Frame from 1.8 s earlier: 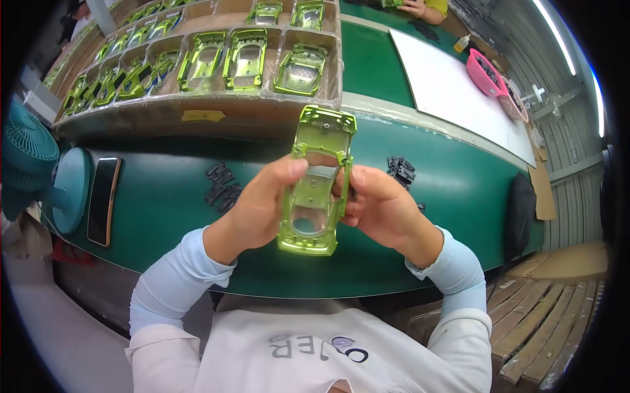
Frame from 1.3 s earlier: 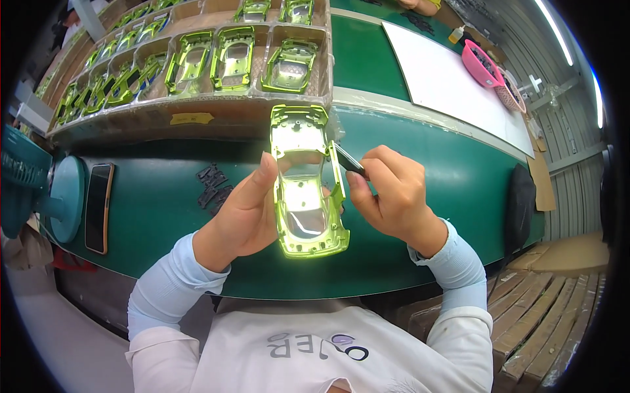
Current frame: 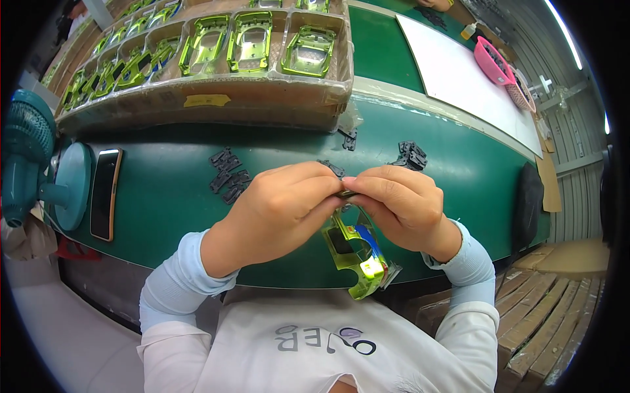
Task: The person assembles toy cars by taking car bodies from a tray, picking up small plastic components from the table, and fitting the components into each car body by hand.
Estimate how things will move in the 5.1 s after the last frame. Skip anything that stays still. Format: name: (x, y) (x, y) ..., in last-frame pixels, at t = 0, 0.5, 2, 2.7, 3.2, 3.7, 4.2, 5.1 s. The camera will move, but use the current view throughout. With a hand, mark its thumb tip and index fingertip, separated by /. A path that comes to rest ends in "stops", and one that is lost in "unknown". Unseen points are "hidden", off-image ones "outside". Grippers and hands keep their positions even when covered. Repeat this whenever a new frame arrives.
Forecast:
green toy car body: (354, 241) (331, 228) (347, 228) (233, 1) stops
green toy car body: (163, 14) (163, 14) (163, 14) (163, 14) (170, 8) outside (225, 95) (325, 165)
small black plastic door panel: hidden hidden hidden hidden (366, 124) (366, 118) (367, 111) (347, 147)
left hand: (335, 201)/(336, 190) (321, 185)/(325, 172) (342, 250)/(368, 220) outside (170, 18)/(147, 25) outside (158, 78)/(227, 70) (350, 214)/(326, 133)
right hand: (356, 195)/(351, 179) (368, 175)/(349, 137) (396, 203)/(374, 169) (405, 148)/(405, 133) (387, 126)/(382, 120) (336, 135)/(337, 129) (372, 134)/(360, 116) (368, 156)/(374, 148)

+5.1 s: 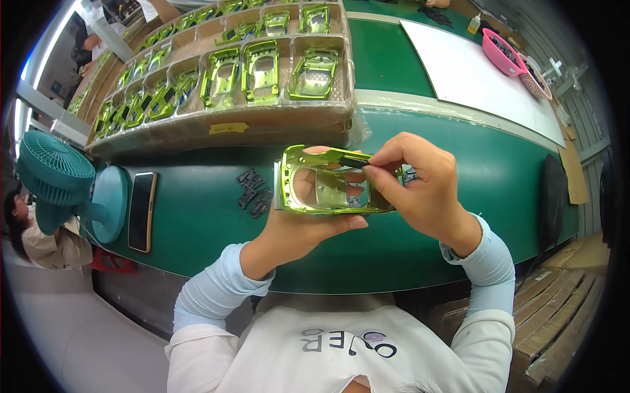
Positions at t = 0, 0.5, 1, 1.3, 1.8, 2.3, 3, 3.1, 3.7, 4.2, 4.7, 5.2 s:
green toy car body: (335, 181) (322, 220) (337, 239) (343, 248) (354, 181) (343, 182) (326, 171) (319, 173) (358, 197) (364, 248) (364, 234) (329, 181)
small black plastic door panel: (354, 162) (350, 192) (342, 214) (351, 221) hidden hidden hidden (374, 158) (395, 160) (356, 195) hidden hidden
left hand: (361, 223)/(335, 151) (326, 160)/(375, 200) (349, 178)/(385, 219) (362, 222)/(384, 233) (330, 182)/(369, 184) (363, 225)/(355, 169) (327, 174)/(358, 161) (317, 171)/(355, 161) (329, 180)/(314, 131) (343, 207)/(344, 195) (327, 178)/(327, 159) (313, 215)/(324, 122)
right hand: (375, 169)/(379, 161) (374, 189)/(378, 181) (366, 213)/(366, 208) (366, 225)/(371, 213) (372, 172)/(377, 161) (358, 182)/(375, 179) (368, 151)/(358, 172) (378, 140)/(371, 168) (386, 162)/(389, 147) (364, 201)/(357, 187) (378, 177)/(373, 162) (394, 157)/(388, 145)

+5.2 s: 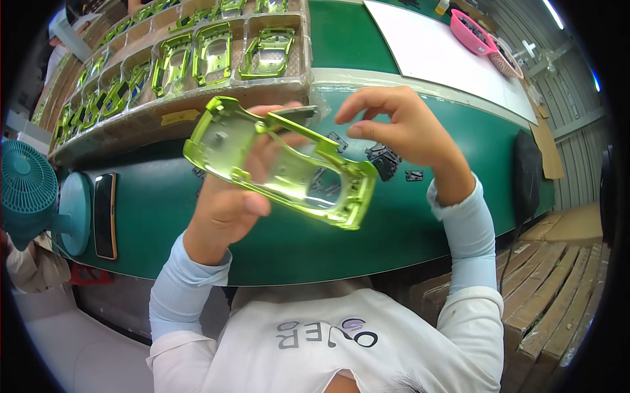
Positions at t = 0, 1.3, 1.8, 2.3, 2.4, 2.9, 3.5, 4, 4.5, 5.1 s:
green toy car body: (281, 162) (208, 123) (213, 121) (213, 121) (213, 122) (249, 152) (277, 179) (282, 181) (277, 168) (292, 145)
small black plastic door panel: hidden hidden hidden hidden (282, 200) (309, 148) (289, 180) (292, 194) hidden hidden
left hand: (265, 202)/(275, 100) (236, 138)/(190, 89) (228, 138)/(189, 98) (230, 137)/(192, 95) (230, 138)/(190, 96) (291, 185)/(224, 106) (310, 196)/(264, 131) (312, 198)/(278, 129) (320, 236)/(271, 138) (317, 196)/(283, 110)
right hand: (355, 134)/(348, 121) (309, 173)/(293, 169) (259, 202)/(257, 192) (280, 208)/(257, 199) (293, 200)/(274, 186) (331, 150)/(310, 127) (336, 197)/(300, 171) (335, 196)/(301, 184) (319, 213)/(297, 200) (311, 154)/(303, 153)

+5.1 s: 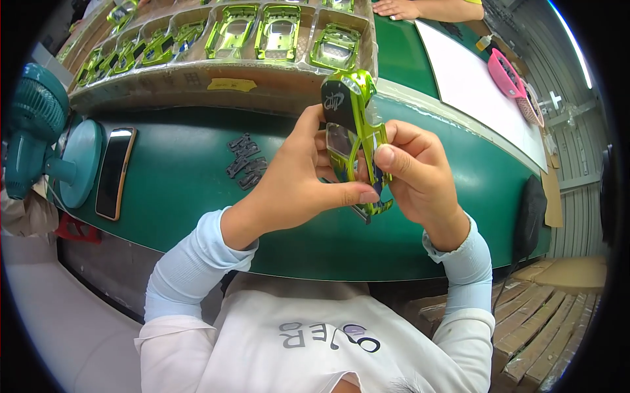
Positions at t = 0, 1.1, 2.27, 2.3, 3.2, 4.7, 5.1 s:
green toy car body: (356, 142) (339, 202) (360, 241) (360, 244) (351, 207) (372, 193) (344, 150)
small black plastic door panel: hidden hidden (353, 182) (353, 184) (330, 174) hidden hidden
left hand: (367, 196)/(347, 107) (326, 161)/(336, 145) (341, 186)/(352, 175) (342, 188)/(353, 178) (333, 172)/(333, 159) (367, 220)/(350, 117) (352, 196)/(318, 97)
right hand: (380, 156)/(367, 152) (340, 209)/(342, 140) (357, 191)/(372, 178) (356, 193)/(371, 181) (366, 149)/(356, 146) (360, 147)/(339, 153) (380, 119)/(365, 125)

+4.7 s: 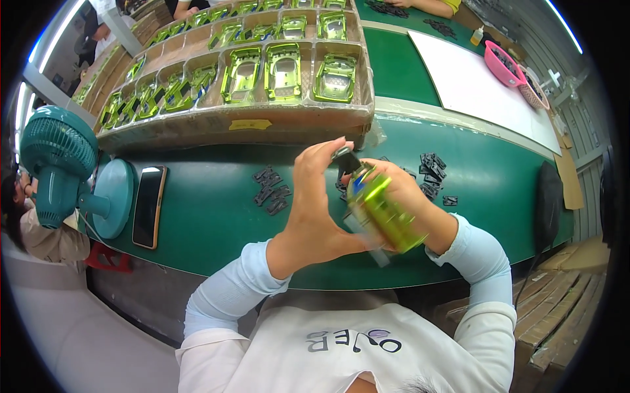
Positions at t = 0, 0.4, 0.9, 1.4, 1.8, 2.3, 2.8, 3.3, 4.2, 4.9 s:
green toy car body: (382, 206) (353, 172) (197, 23) (196, 47) stops
green toy car body: (136, 68) (136, 68) (136, 68) (136, 68) (136, 68) (136, 68) (130, 69) (118, 25) (358, 164) (363, 188)
small black plastic door panel: (387, 164) (387, 164) (387, 164) (387, 164) (387, 164) (389, 165) (381, 167) (387, 140) (419, 143) (371, 164)
left hand: (380, 230)/(350, 145) (363, 211)/(321, 132) (205, 39)/(177, 33) (179, 48)/(168, 49) (130, 84)/(125, 89) (128, 87)/(117, 85) (129, 88)/(120, 84) (129, 40)/(116, 49) (333, 133)/(381, 152) (349, 148)/(384, 183)
right hand: (366, 167)/(349, 175) (382, 139)/(371, 146) (408, 145)/(404, 106) (426, 135)/(426, 109) (436, 132)/(434, 127) (400, 174)/(402, 168) (389, 178)/(387, 166) (393, 145)/(394, 144) (427, 145)/(421, 127) (394, 168)/(388, 162)

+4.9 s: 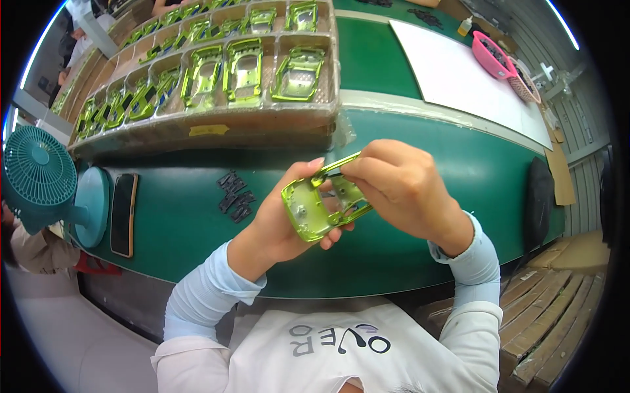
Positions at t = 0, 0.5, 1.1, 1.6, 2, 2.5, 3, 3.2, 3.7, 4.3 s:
green toy car body: (330, 196) (333, 223) (332, 237) (337, 219) (349, 249) (351, 250) (352, 253) (289, 253) (295, 215) (313, 178)
small black plastic door panel: (335, 172) hidden hidden hidden (330, 186) (337, 191) (344, 190) (330, 188) (347, 217) hidden
left hand: (311, 154)/(352, 191) (312, 180)/(347, 206) (315, 215)/(321, 204) (311, 190)/(320, 180) (327, 197)/(333, 177) (319, 195)/(327, 188) (316, 204)/(325, 196) (341, 205)/(348, 196) (306, 190)/(359, 201) (264, 142)/(347, 186)
right hand: (362, 176)/(354, 170) (348, 192)/(360, 180) (336, 217)/(341, 209) (342, 201)/(343, 179) (349, 192)/(342, 177) (346, 196)/(343, 184) (335, 194)/(343, 186) (359, 176)/(351, 168) (358, 208)/(354, 201) (347, 214)/(343, 205)

